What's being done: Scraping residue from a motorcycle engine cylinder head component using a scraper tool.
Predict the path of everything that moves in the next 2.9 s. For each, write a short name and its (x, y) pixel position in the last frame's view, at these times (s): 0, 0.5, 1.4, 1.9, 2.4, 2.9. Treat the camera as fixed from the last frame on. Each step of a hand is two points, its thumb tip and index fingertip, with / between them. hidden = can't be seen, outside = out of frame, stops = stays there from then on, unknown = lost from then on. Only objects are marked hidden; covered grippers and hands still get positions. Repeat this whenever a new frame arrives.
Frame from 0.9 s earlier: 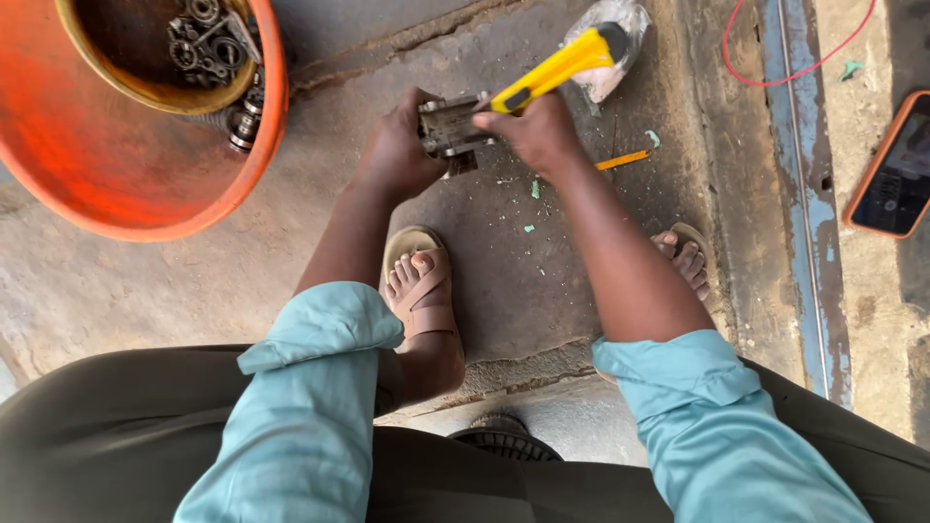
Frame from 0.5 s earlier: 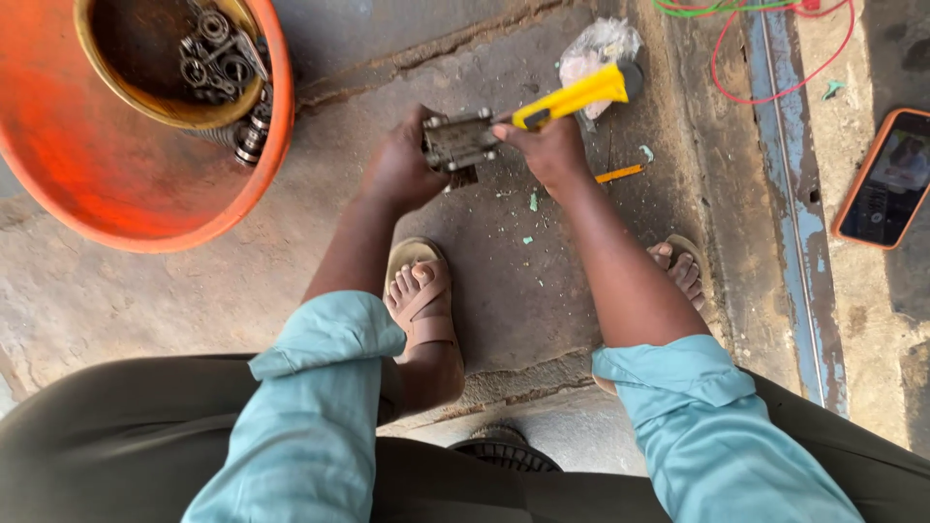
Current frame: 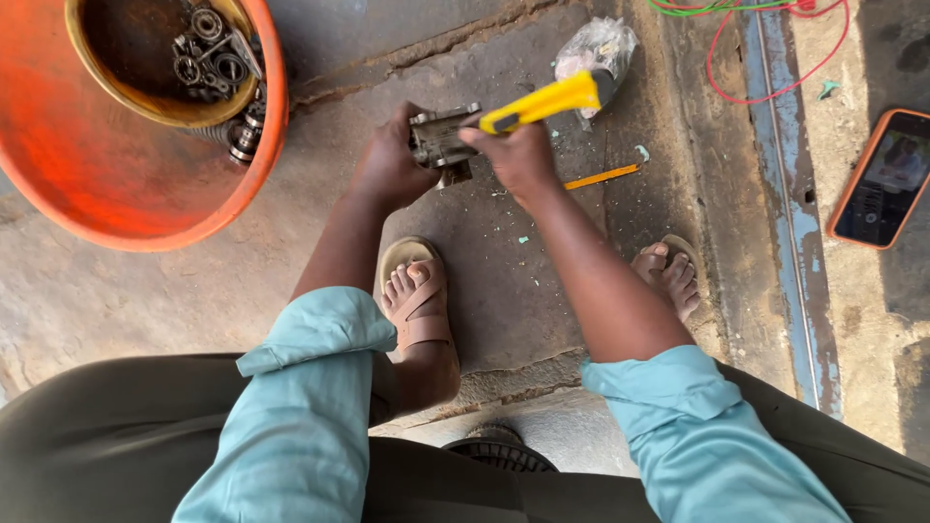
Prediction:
metal cylinder head component: (443, 139) (464, 137) (455, 136) (454, 139) (460, 130) (443, 131)
yellow utility knife: (545, 102) (575, 103) (542, 103) (549, 85) (570, 87) (524, 82)
left hand: (443, 171)/(425, 122) (467, 171)/(439, 117) (464, 169)/(442, 111) (458, 165)/(440, 116) (459, 168)/(436, 113) (460, 160)/(436, 106)
right hand: (471, 132)/(477, 123) (492, 119)/(502, 116) (483, 119)/(504, 115) (482, 118)/(498, 124) (481, 113)/(489, 116) (460, 111)/(470, 114)

